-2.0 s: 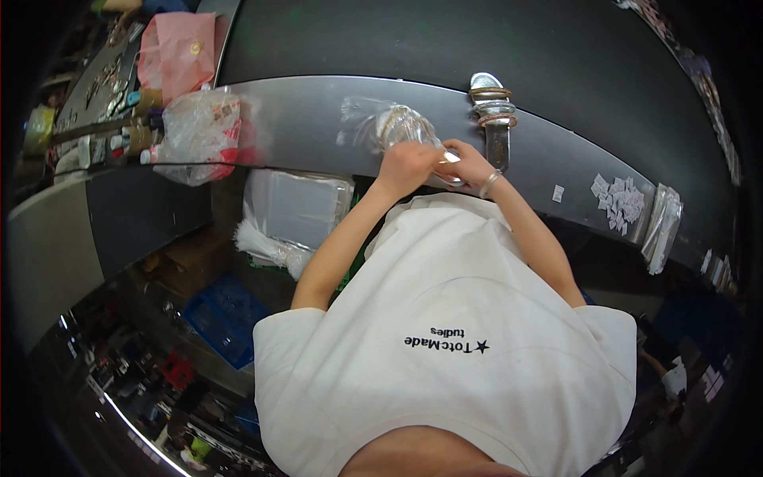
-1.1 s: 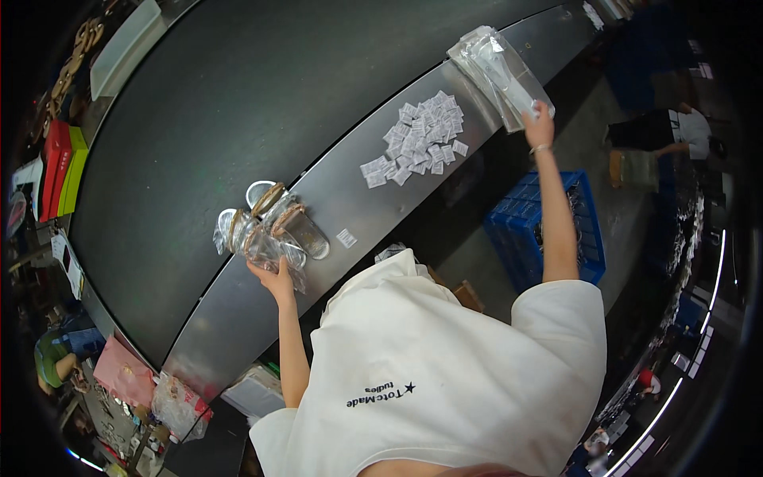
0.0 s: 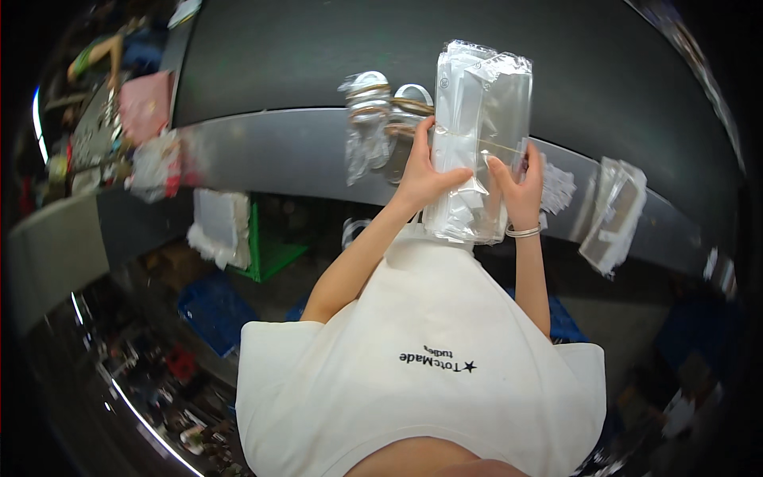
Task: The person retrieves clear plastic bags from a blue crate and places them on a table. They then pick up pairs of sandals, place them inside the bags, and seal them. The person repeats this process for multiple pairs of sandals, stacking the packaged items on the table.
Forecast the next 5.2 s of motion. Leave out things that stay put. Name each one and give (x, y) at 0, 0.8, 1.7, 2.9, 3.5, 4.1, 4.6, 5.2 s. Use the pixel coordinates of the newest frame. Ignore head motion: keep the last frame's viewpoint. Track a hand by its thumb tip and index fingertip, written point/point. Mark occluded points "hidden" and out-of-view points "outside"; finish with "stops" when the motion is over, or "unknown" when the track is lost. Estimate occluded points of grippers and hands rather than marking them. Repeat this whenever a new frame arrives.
silver sandal in clear wrap: (368, 119) (368, 119) (368, 119) (368, 119) (368, 119) (368, 119) (368, 119) (331, 125)
stack of pink-edged clear bags: (479, 143) (257, 175) (211, 163) (217, 155) (232, 158) stops
left hand: (469, 172)/(442, 122) (248, 205)/(235, 172) (198, 200)/(186, 185) (233, 213)/(220, 198) (234, 187)/(225, 192) (147, 176)/(150, 177) (261, 123)/(256, 106) (333, 118)/(326, 99)
right hand: (495, 161)/(515, 141) (252, 63)/(261, 50) (194, 160)/(191, 142) (152, 166)/(156, 166) (196, 150)/(187, 161) (253, 147)/(252, 148) (457, 194)/(473, 196) (428, 181)/(435, 183)

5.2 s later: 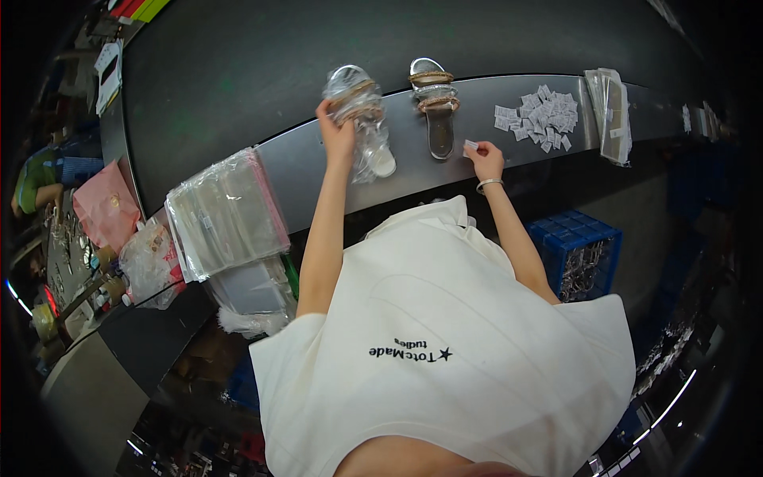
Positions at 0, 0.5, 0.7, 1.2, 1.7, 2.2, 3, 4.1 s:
silver sandal in clear wrap: (359, 122) (317, 180) (325, 171) (284, 202) (290, 211) (291, 199) (279, 110) (332, 108)
silver strappy sandal: (435, 105) (438, 110) (359, 127) (279, 167) (268, 187) (282, 177) (331, 57) (375, 93)
small white desiccant packet: (470, 149) (397, 149) (359, 151) (327, 180) hidden hidden hidden hidden
clear bag with white header: hidden hidden hidden hidden (242, 207) (231, 181) (314, 62) (356, 102)
left hand: (353, 116)/(335, 99) (314, 177)/(321, 167) (306, 171)/(313, 159) (245, 210)/(234, 199) (229, 204)/(228, 204) (266, 183)/(261, 176) (279, 145)/(261, 123) (349, 166)/(361, 164)
right hand: (464, 148)/(469, 148) (411, 129)/(421, 126) (354, 164)/(362, 153) (322, 192)/(319, 164) (307, 202)/(313, 177) (310, 192)/(313, 175) (347, 109)/(365, 105) (368, 169)/(369, 158)

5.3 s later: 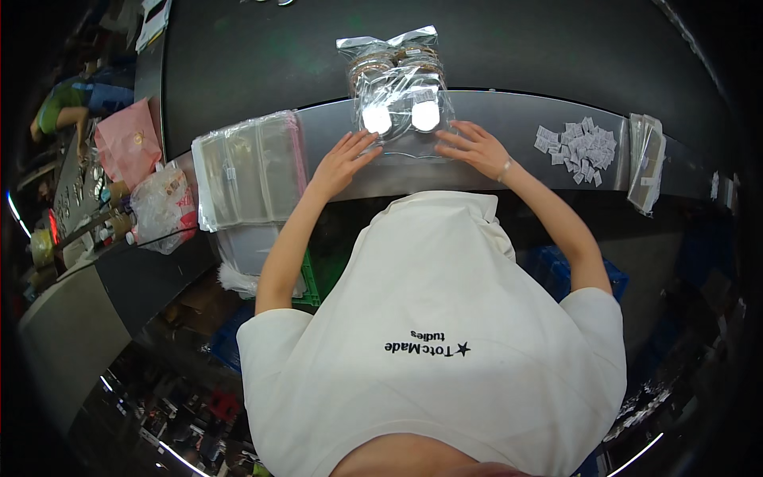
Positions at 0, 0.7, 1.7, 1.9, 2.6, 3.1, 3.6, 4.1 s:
silver sandal in clear wrap: (374, 91) (394, 111) (551, 55) (581, 62) (626, 146) stops
silver strappy sandal: (421, 86) (442, 109) (586, 92) (609, 98) (641, 153) (648, 152) stops
clear bag with white header: (397, 93) (415, 105) (570, 76) (597, 81) (633, 144) stops
folded bundle of clear bags: (645, 162) (645, 162) (633, 165) (637, 167) (664, 164) stops
silver strappy sandal: hidden hidden outside outside outside outside outside (490, 26)
left hand: (349, 160)/(377, 146) (382, 147)/(375, 142) (549, 57)/(552, 68) (589, 62)/(588, 73) (628, 178)/(619, 175) (491, 104)/(491, 120) (505, 115)/(499, 129) (474, 113)/(477, 118)
right hand: (468, 151)/(450, 139) (460, 141)/(465, 135) (643, 199)/(637, 195) (648, 198)/(641, 196) (646, 188)/(655, 190) (602, 6)/(618, 10) outside (498, 5)/outside

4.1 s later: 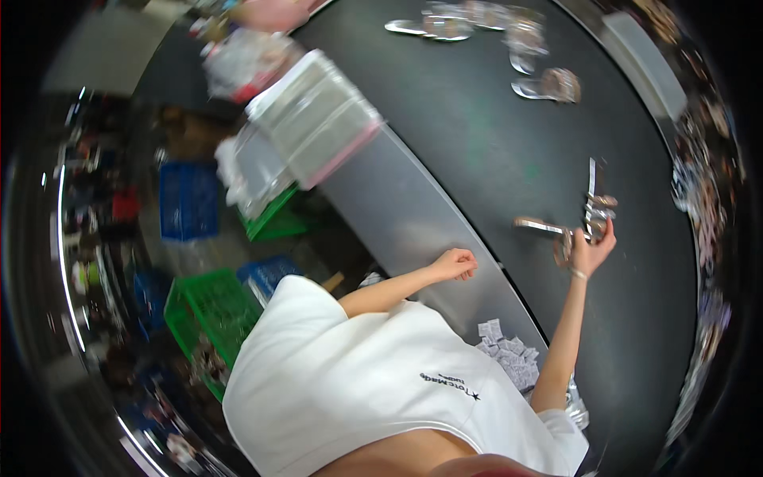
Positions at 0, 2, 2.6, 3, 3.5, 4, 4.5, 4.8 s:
silver strappy sandal: (553, 236) (458, 240) (458, 240) (458, 240) (458, 240) (469, 237) (458, 234) (417, 232)
silver strappy sandal: (596, 206) (471, 148) (471, 148) hidden hidden hidden hidden hidden
small clear plastic bag: hidden (289, 166) (171, 146) (391, 186) (416, 216) (411, 210) (419, 213) (405, 202)
left hand: (473, 265)/(472, 268) (247, 156)/(250, 157) (152, 137)/(159, 134) (297, 137)/(324, 137) (407, 209)/(406, 218) (406, 214)/(395, 224) (408, 198)/(412, 203) (418, 205)/(421, 210)
right hand: (579, 230)/(605, 217) (272, 176)/(266, 159) (239, 157)/(239, 144) (311, 160)/(333, 144) (391, 229)/(406, 231) (423, 250)/(463, 267) (430, 269)/(437, 271) (417, 282)/(427, 282)

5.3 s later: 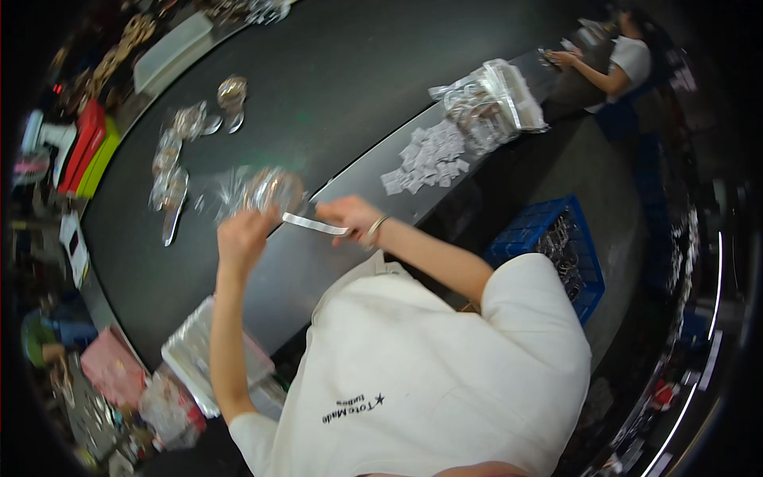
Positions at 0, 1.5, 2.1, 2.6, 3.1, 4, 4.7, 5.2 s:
silver strappy sandal: (286, 203) (454, 20) (454, 20) (454, 20) hidden hidden hidden hidden
small clear plastic bag: (248, 194) (454, 20) (454, 20) (454, 20) hidden hidden hidden hidden
silver strappy sandal: (232, 101) (232, 101) (232, 101) (255, 91) (271, 197) (324, 210) (217, 291) (253, 306)
silver sandal in clear wrap: (194, 120) (194, 120) (194, 120) (230, 109) (279, 240) (269, 307) (229, 306) (266, 322)
left hand: (270, 218)/(279, 206) (288, 288)/(291, 284) (284, 293)/(291, 291) (282, 285)/(290, 283) (252, 251)/(270, 236) (264, 326)/(263, 310) (214, 333)/(214, 314) (213, 355)/(212, 353)
right hand: (320, 209)/(318, 219) (399, 193)/(402, 189) (278, 91)/(285, 87) (248, 97)/(251, 99) (275, 203)/(276, 204) (354, 231)/(358, 215) (243, 315)/(237, 299) (263, 312)/(270, 294)

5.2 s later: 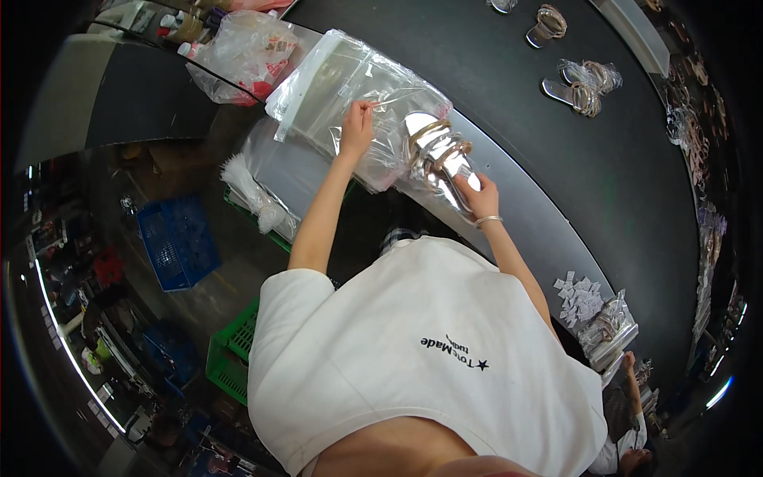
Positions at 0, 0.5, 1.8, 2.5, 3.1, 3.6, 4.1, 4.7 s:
silver strappy sandal: (444, 155) (447, 152) (624, 213) (564, 202) (560, 209) (563, 211) (531, 278) (519, 266)
silver sandal in clear wrap: (429, 173) (441, 159) (622, 208) (548, 191) (543, 194) (561, 200) (529, 271) (517, 257)
clear bag with white header: (376, 119) (421, 126) (604, 182) (540, 187) (536, 198) (549, 193) (522, 261) (509, 250)
left hand: (373, 112)/(372, 109) (458, 183)/(474, 175) (528, 247)/(538, 244) (502, 212)/(501, 208) (481, 215)/(484, 223) (486, 211)/(492, 212) (478, 232)/(468, 233) (477, 238)/(470, 249)
right hand: (456, 179)/(467, 178) (466, 185)/(467, 189) (597, 219)/(588, 217) (530, 226)/(540, 221) (507, 299)/(511, 294) (530, 253)/(529, 247) (536, 285)/(532, 285) (502, 280)/(495, 283)

